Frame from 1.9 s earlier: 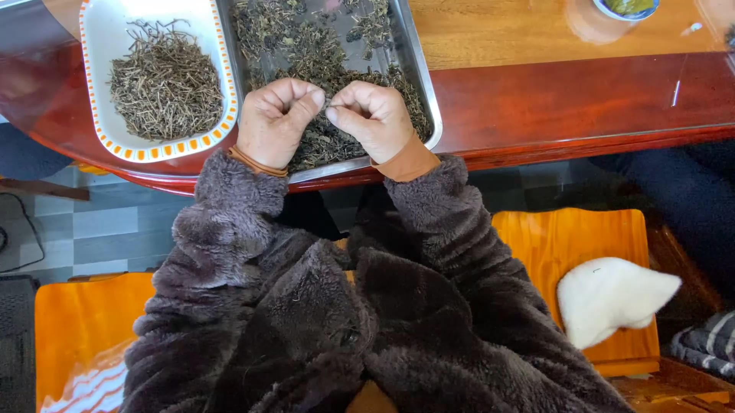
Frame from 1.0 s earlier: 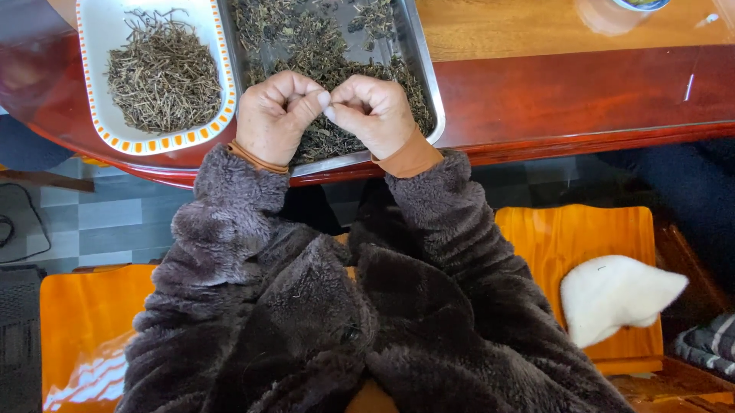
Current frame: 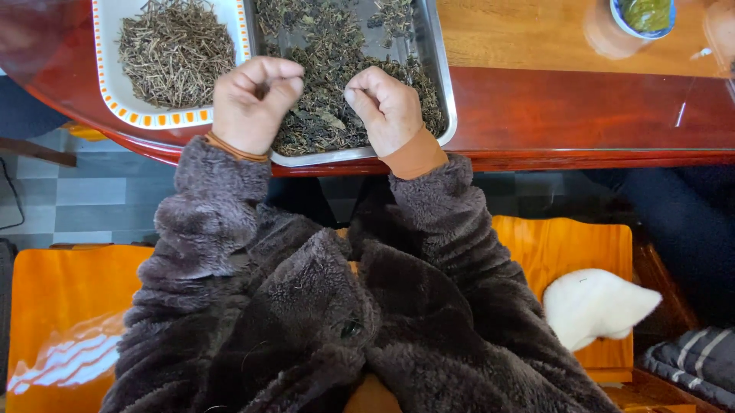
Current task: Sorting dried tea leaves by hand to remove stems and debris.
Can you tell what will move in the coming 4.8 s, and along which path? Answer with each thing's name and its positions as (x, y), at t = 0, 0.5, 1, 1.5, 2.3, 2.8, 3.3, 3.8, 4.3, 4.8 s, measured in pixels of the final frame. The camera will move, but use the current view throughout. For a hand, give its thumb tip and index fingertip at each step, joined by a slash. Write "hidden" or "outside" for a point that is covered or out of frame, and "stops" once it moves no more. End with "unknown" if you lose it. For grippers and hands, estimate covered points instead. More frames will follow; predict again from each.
dried tea sprig: hidden hidden hidden hidden hidden (324, 96) (335, 82) (352, 77) hidden hidden
left hand: (300, 79)/(304, 71) (339, 95)/(341, 92) (326, 89)/(328, 92) (334, 95)/(334, 99) (284, 62)/(278, 70) (274, 64)/(285, 48) (310, 73)/(319, 71) (320, 74)/(325, 72) (319, 85)/(322, 83) (320, 100)/(322, 99)
right hand: (349, 89)/(349, 96) (347, 89)/(343, 94) (348, 89)/(344, 97) (340, 95)/(339, 102) (334, 68)/(332, 72) (330, 93)/(328, 97) (347, 74)/(339, 80) (354, 75)/(359, 80) (379, 59)/(373, 75) (372, 75)/(356, 74)

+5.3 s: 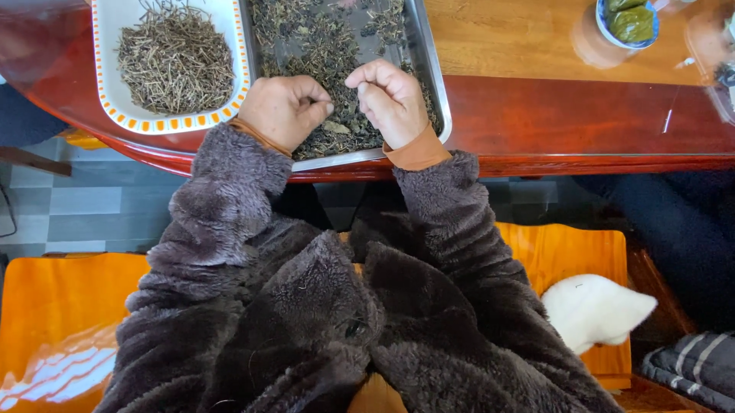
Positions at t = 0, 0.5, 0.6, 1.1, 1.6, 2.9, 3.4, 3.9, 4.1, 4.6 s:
dried tea sprig: hidden (323, 90) (326, 91) (338, 103) hidden hidden hidden hidden hidden hidden
small bunch of tea stems: hidden hidden hidden hidden (275, 89) (325, 113) hidden hidden hidden hidden
left hand: (331, 102)/(329, 104) (320, 90)/(321, 87) (322, 91)/(322, 87) (337, 95)/(338, 94) (282, 63)/(289, 55) (315, 84)/(333, 72) (292, 69)/(295, 65) (319, 95)/(308, 101) (318, 97)/(308, 103) (320, 86)/(322, 90)
right hand: (365, 83)/(350, 85) (355, 89)/(345, 88) (348, 95)/(340, 93) (338, 107)/(342, 111) (342, 98)/(347, 107) (346, 98)/(338, 97) (363, 77)/(365, 69) (357, 83)/(357, 83) (356, 83)/(355, 83) (357, 80)/(349, 77)

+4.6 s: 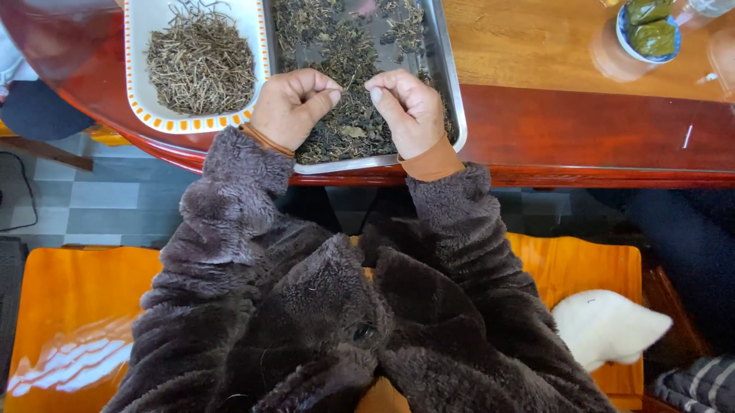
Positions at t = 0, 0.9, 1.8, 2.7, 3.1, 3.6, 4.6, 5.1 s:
dried tea sprig: (346, 93) (353, 110) (348, 99) hidden hidden hidden hidden hidden
left hand: (338, 93)/(340, 97) (349, 113)/(351, 112) (341, 99)/(341, 106) (341, 100)/(341, 102) (348, 94)/(343, 93) (359, 110)/(350, 98) (360, 114)/(350, 115) (348, 91)/(346, 102)
right hand: (374, 89)/(367, 85) (356, 104)/(352, 106) (355, 109)/(352, 89) (368, 92)/(381, 99) (373, 90)/(379, 92) (367, 97)/(371, 102) (374, 93)/(372, 92) (371, 98)/(366, 96)

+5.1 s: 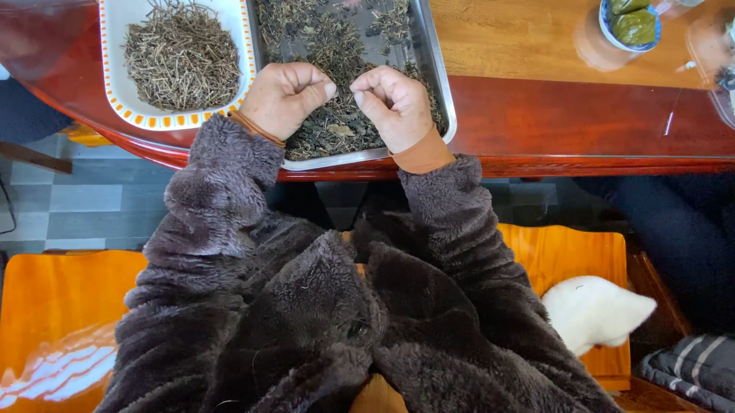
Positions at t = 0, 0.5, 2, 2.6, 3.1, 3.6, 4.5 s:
dried tea sprig: hidden hidden hidden hidden (323, 88) (339, 93) (345, 98)
left hand: (334, 86)/(333, 97) (327, 73)/(333, 85) (308, 112)/(310, 108) (309, 109)/(303, 112) (318, 89)/(317, 93) (333, 91)/(332, 96) (335, 102)/(340, 88)

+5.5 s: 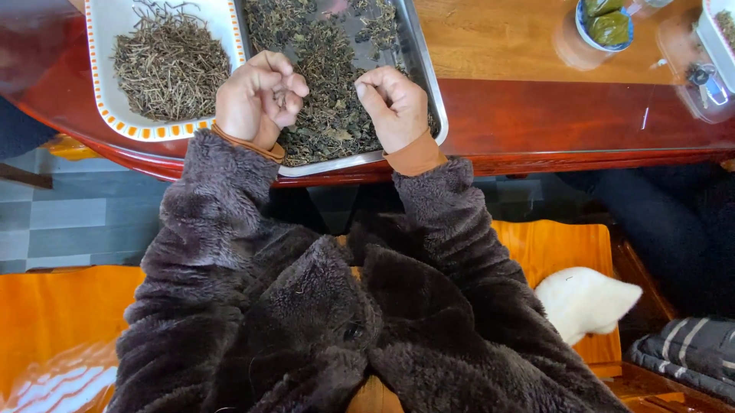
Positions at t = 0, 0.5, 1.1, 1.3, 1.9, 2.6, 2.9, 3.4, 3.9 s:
dried tea sprig with thin stem: hidden hidden hidden hidden (335, 82) (344, 92) (347, 87) (336, 83) (341, 97)
left hand: (278, 90)/(282, 73) (315, 71)/(319, 69) (321, 78)/(320, 77) (320, 77)/(321, 76) (329, 82)/(326, 85) (341, 92)/(339, 96) (337, 87)/(339, 95) (334, 82)/(334, 92) (340, 86)/(340, 95)
right hand: (360, 86)/(356, 87) (355, 89)/(350, 88) (351, 91)/(346, 95) (351, 92)/(347, 94) (353, 92)/(349, 94) (351, 92)/(351, 92) (361, 83)/(360, 91) (389, 80)/(397, 76) (343, 99)/(349, 107)

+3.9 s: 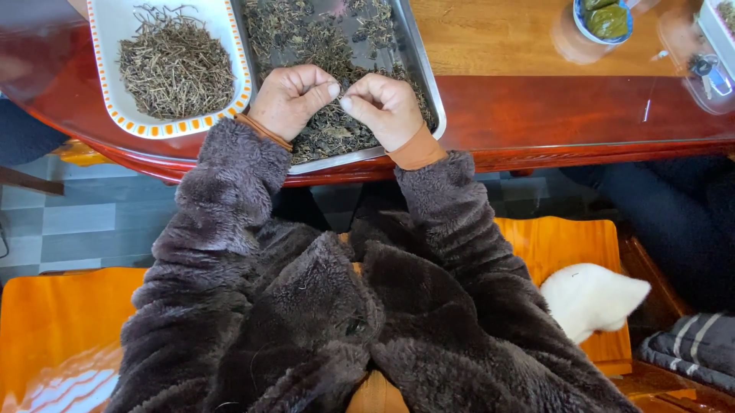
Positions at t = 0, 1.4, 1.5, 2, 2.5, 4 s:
dried tea sprig with thin stem: (340, 96) (342, 85) (341, 86) (336, 81) (336, 82) (335, 87)
right hand: (341, 99)/(348, 106) (362, 89)/(364, 93) (370, 86)/(374, 88) (377, 83)/(372, 78) (329, 92)/(338, 99) (351, 84)/(353, 92)

